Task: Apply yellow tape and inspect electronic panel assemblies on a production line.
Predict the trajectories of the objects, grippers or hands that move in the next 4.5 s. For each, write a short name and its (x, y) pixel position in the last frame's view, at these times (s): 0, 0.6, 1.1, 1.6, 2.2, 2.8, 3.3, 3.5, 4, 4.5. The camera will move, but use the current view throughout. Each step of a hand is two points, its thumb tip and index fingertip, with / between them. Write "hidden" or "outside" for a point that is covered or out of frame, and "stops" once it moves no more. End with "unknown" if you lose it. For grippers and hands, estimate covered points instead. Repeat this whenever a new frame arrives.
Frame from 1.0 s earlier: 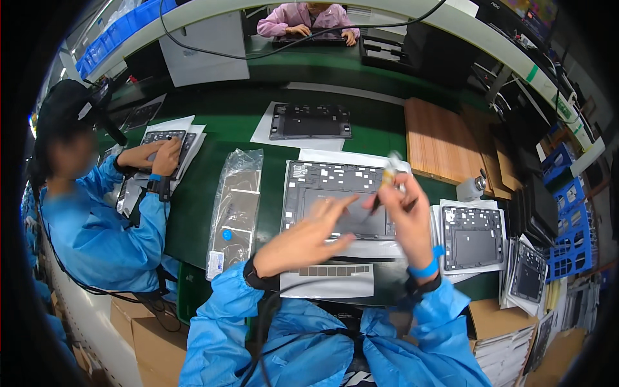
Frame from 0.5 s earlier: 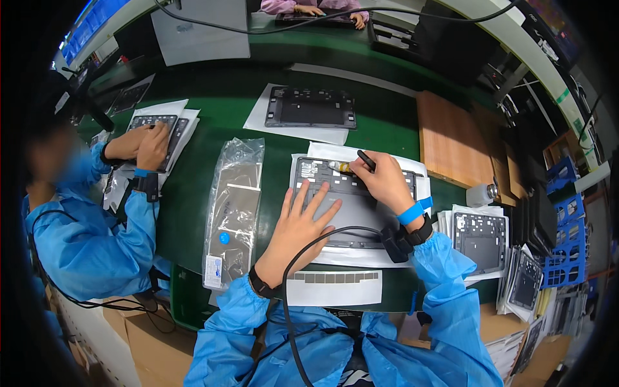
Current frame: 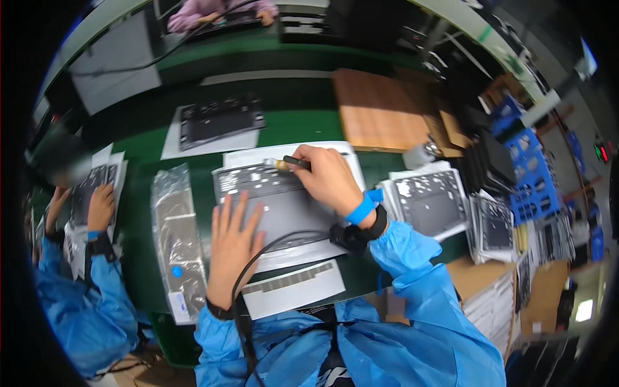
small yellow-labelled applicator tube: (279, 164) (298, 313) (318, 309) (320, 309) (319, 307) (315, 192) (318, 188) (322, 185) (321, 185) (232, 209)
black tweezers: (298, 163) (374, 275) (347, 267) (347, 265) (362, 264) (362, 159) (362, 158) (362, 158) (405, 148) (371, 182)
dark grey tablet panel: (279, 205) (279, 205) (279, 205) (279, 205) (279, 205) (279, 205) (279, 205) (279, 205) (279, 205) (290, 198)
white foam liner sheet: (286, 208) (286, 208) (286, 208) (286, 208) (286, 208) (286, 208) (286, 208) (286, 208) (286, 208) (296, 200)
small grey adhesive tape piece: hidden (325, 264) (325, 264) (325, 264) (330, 271) (331, 164) (333, 163) (334, 163) hidden hidden
left hand: (259, 236)/(256, 207) (294, 303)/(300, 279) (305, 298)/(322, 280) (305, 298)/(323, 279) (303, 300)/(323, 279) (315, 187)/(321, 169) (312, 185)/(326, 162) (313, 181)/(329, 161) (306, 182)/(325, 163) (232, 214)/(222, 207)
right hand: (292, 166)/(297, 167) (356, 268)/(353, 277) (336, 272)/(335, 265) (335, 265)/(335, 263) (356, 264)/(355, 260) (354, 156)/(351, 158) (352, 154)/(349, 157) (352, 155)/(350, 158) (395, 147)/(389, 152) (363, 176)/(367, 179)

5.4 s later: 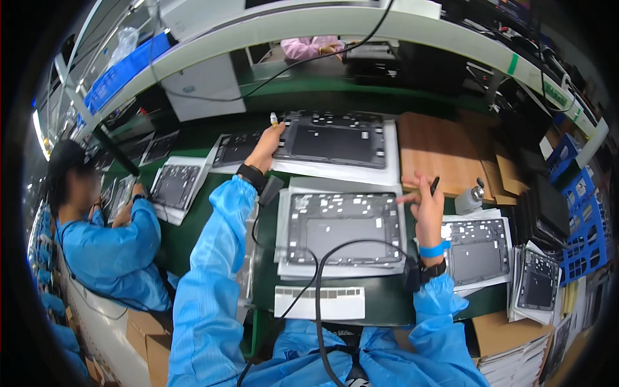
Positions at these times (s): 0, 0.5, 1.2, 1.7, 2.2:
small yellow-labelled applicator tube: (275, 121) (285, 120) (340, 197) (331, 197) (333, 196)
black tweezers: (434, 186) (451, 221) (358, 197) (346, 189) (346, 190)
left hand: (285, 125)/(293, 130) (292, 127)/(290, 129) (314, 264)/(318, 239) stops
right hand: (425, 177)/(418, 176) (440, 208)/(430, 207) (344, 201)/(351, 208) (334, 195)/(346, 205) (338, 195)/(350, 204)

